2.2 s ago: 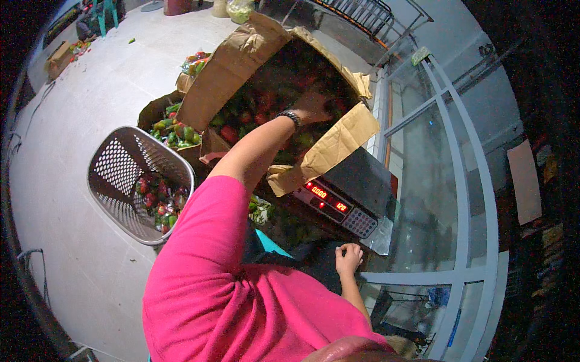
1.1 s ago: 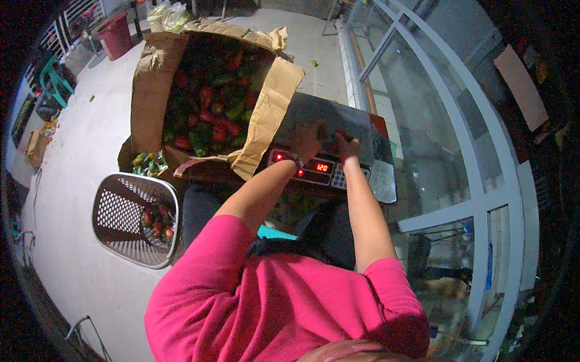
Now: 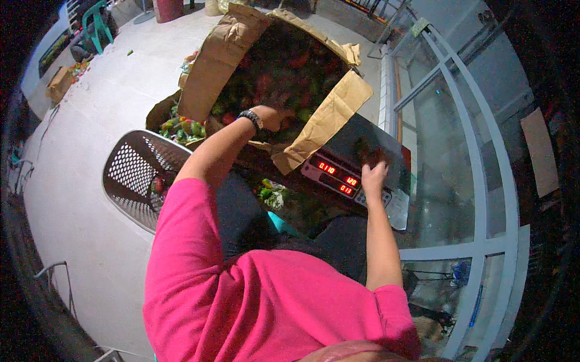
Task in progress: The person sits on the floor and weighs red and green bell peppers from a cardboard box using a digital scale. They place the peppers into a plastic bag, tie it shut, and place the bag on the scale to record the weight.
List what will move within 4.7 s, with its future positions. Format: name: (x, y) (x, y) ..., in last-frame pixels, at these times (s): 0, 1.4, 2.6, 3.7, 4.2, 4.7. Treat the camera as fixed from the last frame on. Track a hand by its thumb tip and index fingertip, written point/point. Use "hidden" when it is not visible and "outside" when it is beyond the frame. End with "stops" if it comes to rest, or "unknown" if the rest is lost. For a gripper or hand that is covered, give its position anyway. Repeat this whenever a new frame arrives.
yellow-green pepper: hidden (266, 132) (354, 142) hidden (353, 142) (353, 142)
glossy red pepper: hidden (303, 154) (372, 146) hidden (373, 144) (373, 144)
left hand: (284, 130)/(286, 121) (295, 167)/(290, 148) (352, 145)/(348, 136) (249, 165)/(249, 160) (247, 148)/(231, 126) (243, 138)/(235, 126)
right hand: (365, 163)/(377, 157) (300, 158)/(302, 139) (377, 133)/(370, 134) (267, 159)/(268, 147) (398, 134)/(400, 114) (354, 230)/(360, 220)

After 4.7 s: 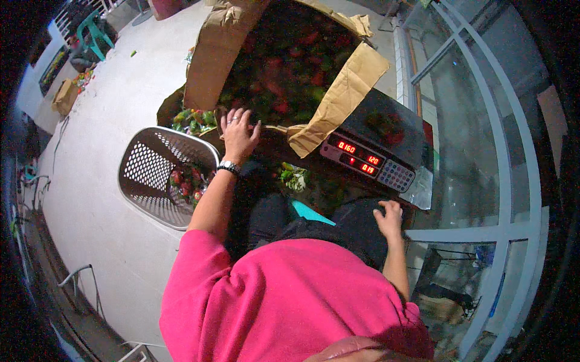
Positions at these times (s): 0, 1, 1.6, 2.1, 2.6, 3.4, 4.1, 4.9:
small red pepper: hidden (331, 182) (403, 127) (395, 125) stops
left hand: (258, 122)/(249, 111) (330, 160)/(334, 166) (333, 179)/(337, 179) (327, 182)/(331, 183) (323, 203)/(321, 198) (257, 115)/(256, 101) (269, 86)/(265, 84) (261, 78)/(251, 72)
right hand: (378, 211)/(384, 201) (319, 199)/(335, 172) (397, 128)/(404, 124) (415, 164)/(422, 154) (387, 209)/(392, 205) stops

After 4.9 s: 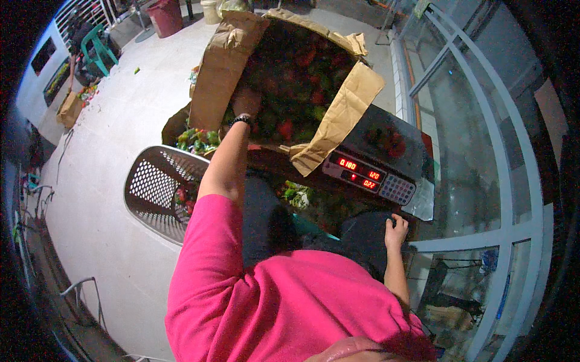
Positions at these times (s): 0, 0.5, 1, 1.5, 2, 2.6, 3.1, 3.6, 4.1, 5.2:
small red pepper: (393, 138) (393, 138) (393, 138) (393, 138) hidden hidden hidden hidden hidden (324, 213)
small green pepper: hidden hidden hidden (332, 176) (386, 134) (383, 139) stops
left hand: (261, 99)/(252, 92) (295, 124)/(296, 107) (280, 78)/(277, 77) (317, 154)/(325, 157) (327, 191)/(329, 190) (327, 193)/(324, 193) (325, 193)/(321, 191) (321, 209)/(317, 199) (320, 207)/(315, 197) (320, 223)/(323, 214)
right hand: (388, 221)/(394, 216) (388, 220)/(393, 215) (388, 221)/(394, 215) (344, 201)/(342, 182) (382, 140)/(392, 128) (400, 127)/(399, 117) (399, 135)/(402, 126) (360, 104)/(365, 96) (382, 113)/(386, 109) (327, 211)/(325, 215)

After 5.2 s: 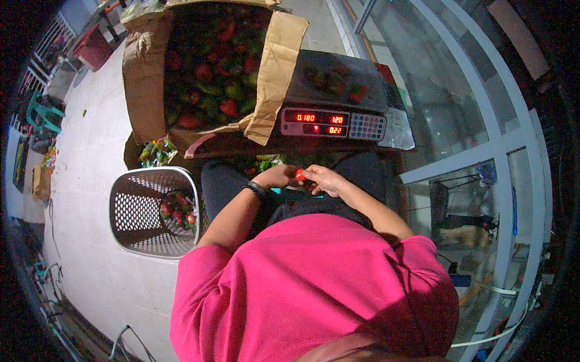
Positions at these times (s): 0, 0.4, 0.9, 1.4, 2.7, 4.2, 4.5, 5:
left hand: (300, 186)/(301, 176) (298, 187)/(295, 184) (302, 176)/(290, 177) (302, 172)/(293, 172) (303, 171)/(295, 171) (293, 171)/(292, 169) stops
right hand: (303, 172)/(303, 176) (296, 175)/(296, 162) (214, 52)/(221, 41) (235, 53)/(236, 44) (198, 91)/(196, 78) (366, 78)/(368, 69) (368, 91)/(369, 85) (376, 104)/(381, 95)

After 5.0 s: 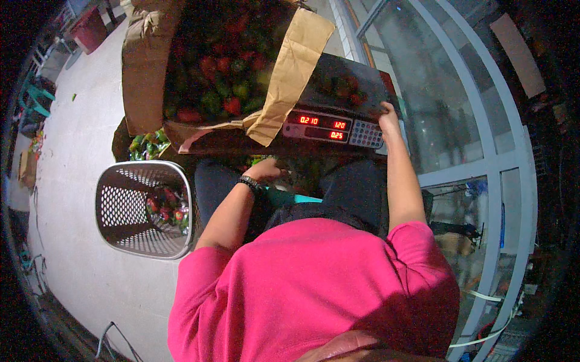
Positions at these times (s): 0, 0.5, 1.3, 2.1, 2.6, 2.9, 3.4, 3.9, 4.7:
dark green pepper: (324, 83) (324, 83) hidden hidden (222, 82) hidden hidden hidden hidden
left hand: (286, 173)/(286, 169) (287, 175)/(289, 168) (285, 173)/(286, 170) (294, 176)/(281, 178) (293, 174)/(284, 174) (294, 170)/(285, 168) (277, 146)/(272, 145) (286, 151)/(283, 145) (279, 161)/(273, 159)
right hand: (375, 111)/(380, 103) (384, 133)/(393, 125) (352, 83)/(359, 73) (312, 77)/(315, 64) (232, 77)/(218, 75) (240, 62)/(235, 42) (258, 44)/(260, 39) (233, 16)/(232, 8) (349, 152)/(334, 161)

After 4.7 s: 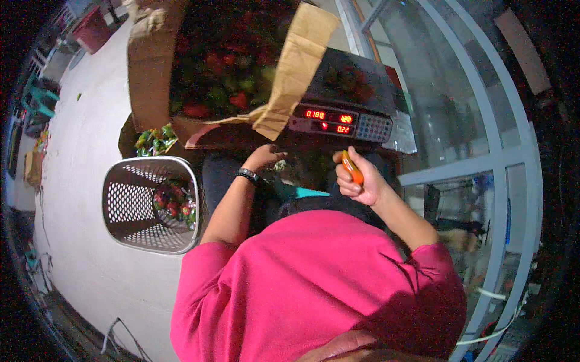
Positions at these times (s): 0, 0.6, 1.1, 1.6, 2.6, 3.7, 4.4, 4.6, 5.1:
yellow-green pepper: hidden (337, 78) (337, 78) (331, 78) (247, 157) (247, 154) (246, 155) (246, 155) (253, 160)
slim orange pepper with green tip: (353, 169) (380, 113) (388, 94) (396, 136) (380, 147) (352, 74) (352, 74) (352, 74) hidden
left hand: (285, 155)/(280, 153) (276, 159)/(277, 158) (317, 138)/(310, 130) (328, 81)/(322, 73) (245, 165)/(235, 152) (245, 163)/(234, 147) (244, 162)/(233, 149) (244, 162)/(233, 149) (257, 172)/(249, 155)
right hand: (356, 145)/(341, 154) (382, 121)/(378, 108) (389, 101)/(390, 92) (397, 144)/(398, 134) (379, 152)/(386, 143) (376, 166)/(381, 159) (377, 165)/(381, 159) (373, 155)/(380, 145) (356, 82)/(365, 78)

